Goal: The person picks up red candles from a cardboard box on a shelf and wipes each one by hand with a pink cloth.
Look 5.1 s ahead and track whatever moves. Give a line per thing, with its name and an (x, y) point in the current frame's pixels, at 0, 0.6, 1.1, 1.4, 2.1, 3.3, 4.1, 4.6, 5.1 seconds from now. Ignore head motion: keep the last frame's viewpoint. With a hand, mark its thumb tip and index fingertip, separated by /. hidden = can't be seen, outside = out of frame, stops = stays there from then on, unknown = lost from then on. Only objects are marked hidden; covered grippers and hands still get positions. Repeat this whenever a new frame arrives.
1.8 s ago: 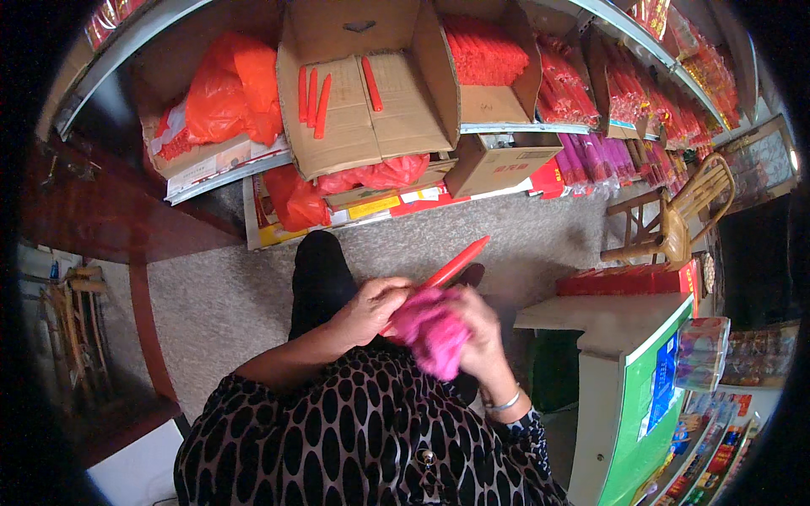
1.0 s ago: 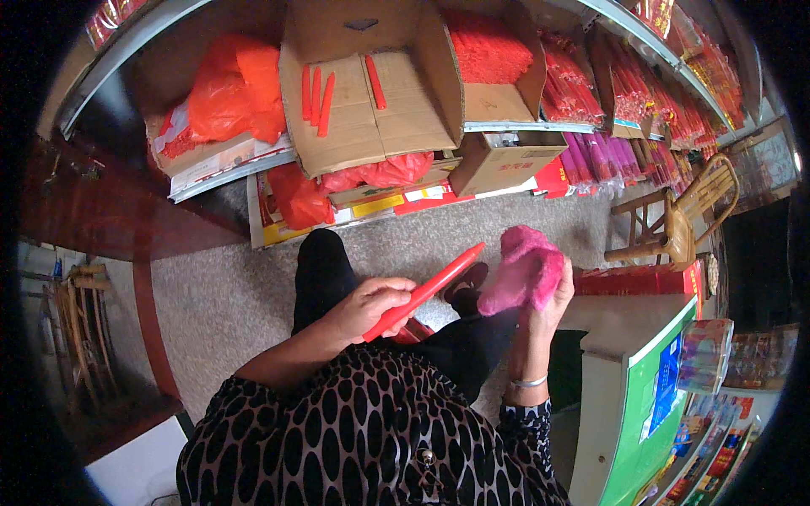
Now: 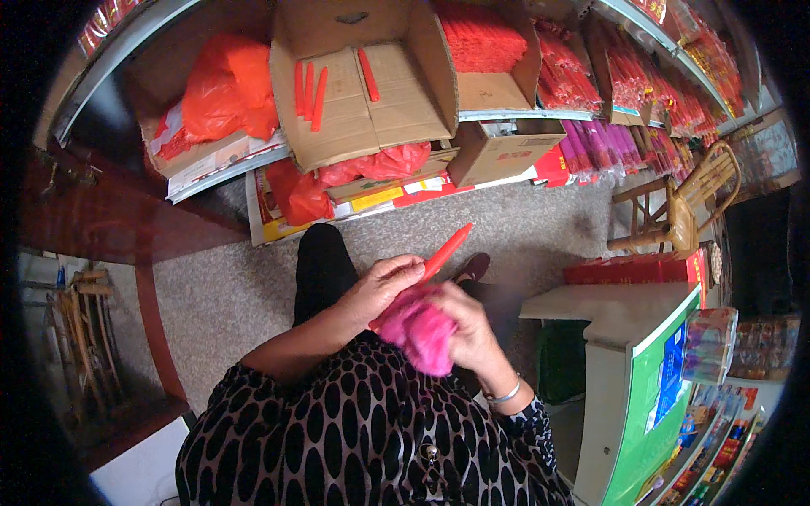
pink cloth: (420, 326) (428, 318) (418, 336) (506, 256) (450, 295) (440, 290) (446, 298) (429, 292) (506, 269)
red candle: (424, 273) (418, 275) (412, 280) (405, 287) (466, 22) hidden hidden hidden hidden
red candle: (368, 75) (368, 75) (368, 75) (368, 75) hidden hidden (373, 79) (447, 245) (456, 292)
left hand: (416, 265)/(425, 273) (413, 265)/(426, 268) (412, 260)/(423, 268) (406, 270)/(420, 278) (470, 35)/(470, 16) (474, 28)/(464, 8) (369, 91)/(365, 93) (408, 290)/(419, 266) (420, 328)/(433, 300)
right hand: (431, 325)/(430, 304) (435, 310)/(438, 294) (426, 332)/(429, 309) (516, 243)/(514, 239) (457, 284)/(460, 279) (448, 282)/(451, 276) (452, 285)/(452, 280) (422, 297)/(439, 271) (513, 258)/(514, 252)

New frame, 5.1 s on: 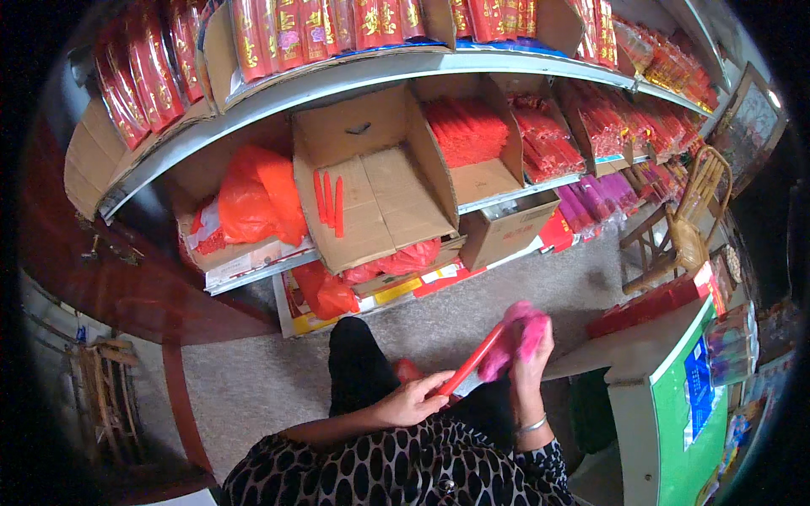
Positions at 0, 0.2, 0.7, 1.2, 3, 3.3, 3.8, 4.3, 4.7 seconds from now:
pink cloth: (516, 336) (506, 345) (456, 364) (517, 334) (539, 336) (477, 371) (455, 394) (469, 387) (523, 337)
red candle: (472, 361) (461, 352) (462, 331) (462, 341) (465, 356) (463, 346) (457, 350) (449, 349) (447, 360)
left hand: (447, 397)/(456, 372) (428, 374)/(440, 359) (441, 362)/(447, 356) (442, 358)/(450, 361) (442, 366)/(454, 363) (441, 356)/(446, 368) (440, 351)/(447, 356) (435, 353)/(442, 362) (435, 361)/(441, 369)
right hand: (521, 326)/(522, 321) (510, 338)/(516, 329) (448, 381)/(464, 355) (531, 322)/(529, 320) (545, 331)/(543, 330) (484, 360)/(483, 355) (466, 386)/(465, 371) (473, 382)/(474, 373) (527, 329)/(529, 324)

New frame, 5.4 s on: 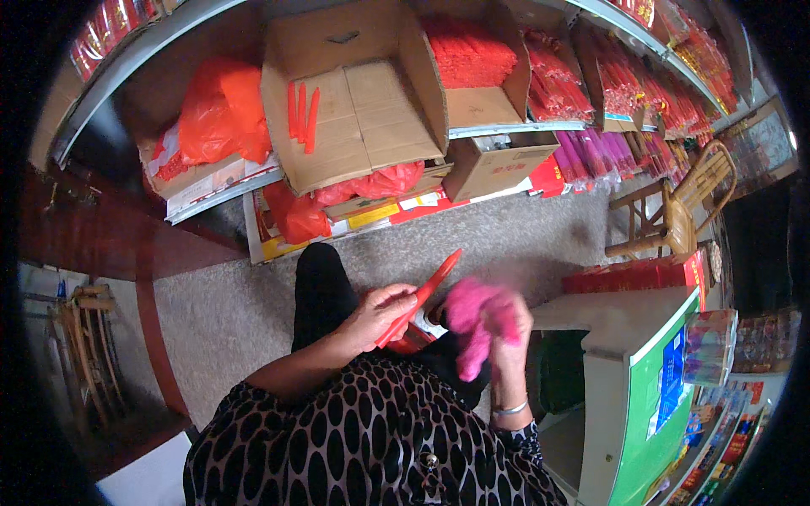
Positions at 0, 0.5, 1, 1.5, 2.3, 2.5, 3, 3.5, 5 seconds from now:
pink cloth: (480, 319) (516, 298) (486, 308) (460, 334) (443, 312) (444, 309) (441, 309) (440, 308) (416, 308)
red candle: (419, 297) (419, 305) (414, 320) (427, 319) (437, 93) (459, 40) (456, 35) hidden hidden
red candle: (311, 120) (311, 120) (311, 120) (311, 120) (311, 120) hidden hidden hidden (383, 192)
left hand: (413, 298)/(422, 300) (409, 301)/(422, 297) (411, 309)/(424, 307) (426, 311)/(436, 309) (448, 77)/(445, 59) (468, 41)/(460, 28) (468, 38)/(455, 30) (453, 30)/(442, 16) (360, 205)/(367, 190)
right hand: (484, 313)/(486, 310) (521, 292)/(526, 286) (493, 299)/(493, 292) (464, 323)/(465, 314) (446, 297)/(449, 294) (449, 295)/(452, 291) (446, 296)/(448, 294) (447, 293)/(448, 290) (422, 287)/(418, 274)

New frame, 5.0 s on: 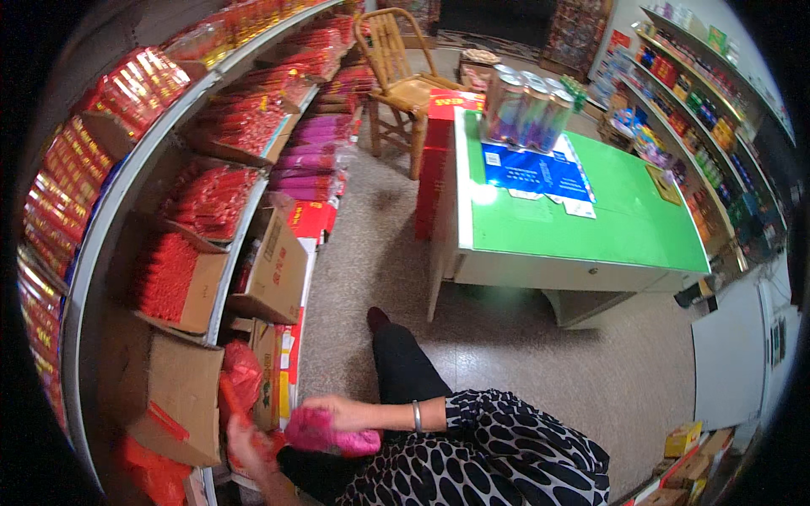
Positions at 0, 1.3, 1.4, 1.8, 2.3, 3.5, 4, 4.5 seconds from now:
pink cloth: (327, 433) (331, 438) (317, 382) (345, 461) (343, 464) (344, 465) (330, 422) (325, 391)
red candle: (235, 407) (306, 432) (311, 444) (305, 426) (297, 433) (303, 442) (307, 449) (306, 454)
left hand: (241, 428)/(234, 414) (300, 441)/(308, 436) (310, 446)/(316, 441) (305, 437)/(313, 427) (294, 436)/(305, 429) (297, 436)/(304, 428) (297, 438)/(308, 431) (296, 441)/(309, 433)
right hand: (310, 422)/(300, 419) (312, 423)/(304, 417) (309, 368)/(303, 365) (334, 448)/(324, 443) (339, 456)/(326, 452) (333, 451)/(324, 448) (329, 416)/(321, 412) (318, 385)/(315, 384)

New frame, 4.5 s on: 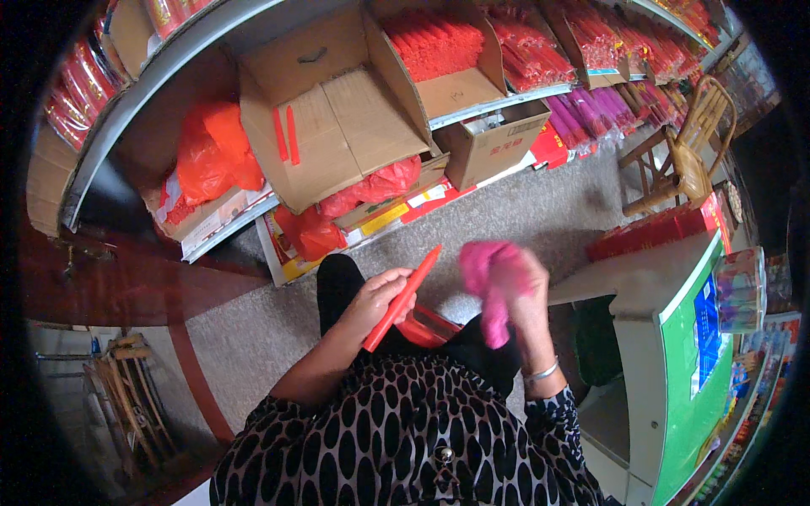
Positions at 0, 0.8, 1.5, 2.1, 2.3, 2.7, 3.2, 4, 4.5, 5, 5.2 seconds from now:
pink cloth: (494, 281) (425, 348) (455, 297) (465, 301) (471, 296) (463, 292) (459, 293) (458, 292) (461, 294) (468, 298) (476, 300)
red candle: (402, 297) (414, 300) (407, 319) (394, 104) (417, 37) (428, 21) hidden hidden hidden hidden hidden
left hand: (405, 278)/(420, 284) (417, 280)/(427, 283) (417, 293)/(426, 289) (401, 89)/(400, 71) (426, 24)/(421, 16) (434, 15)/(426, 9) (419, 20)/(413, 17) (437, 27)/(417, 16) (414, 94)/(412, 67) (300, 155)/(291, 148) (299, 154)/(295, 145)
right hand: (495, 271)/(494, 267) (428, 340)/(425, 319) (465, 282)/(464, 275) (472, 284)/(471, 282) (472, 284)/(474, 279) (464, 282)/(468, 277) (461, 281)/(463, 277) (461, 280)/(462, 276) (463, 282)/(464, 276) (470, 285)/(467, 277) (475, 286)/(472, 279)

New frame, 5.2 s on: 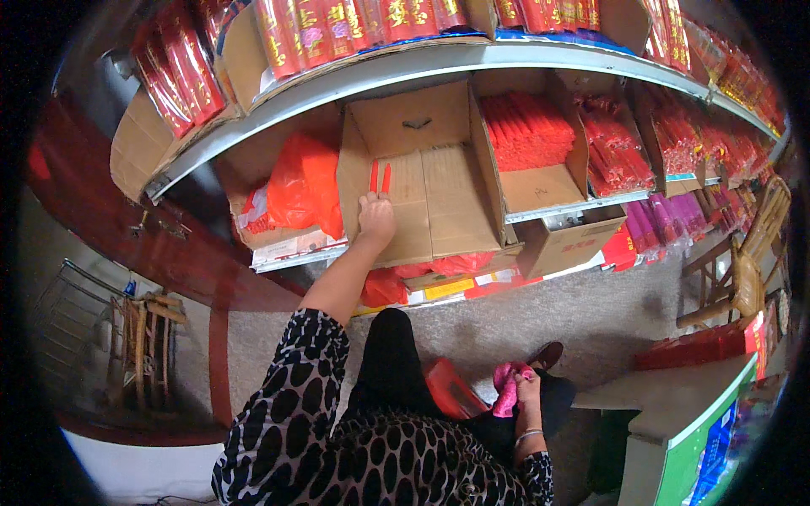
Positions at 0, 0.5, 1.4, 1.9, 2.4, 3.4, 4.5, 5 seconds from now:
pink cloth: (509, 386) (506, 384) (545, 328) (563, 334) (555, 350) (485, 372) (507, 374) (499, 390)
red candle: (385, 187) (383, 193) (438, 345) (455, 361) (463, 362) (445, 318) (461, 312) (495, 327)
left hand: (381, 210)/(379, 201) (386, 209)/(383, 201) (427, 361)/(439, 358) (434, 366)/(445, 370) (440, 372)/(452, 368) (450, 338)/(468, 334) (468, 361)/(470, 349) (480, 377)/(486, 364)
right hand: (512, 372)/(511, 365) (509, 373)/(508, 365) (557, 315)/(552, 317) (570, 325)/(567, 324) (566, 336)/(562, 336) (468, 398)/(489, 386) (509, 382)/(528, 366) (522, 386)/(521, 376)

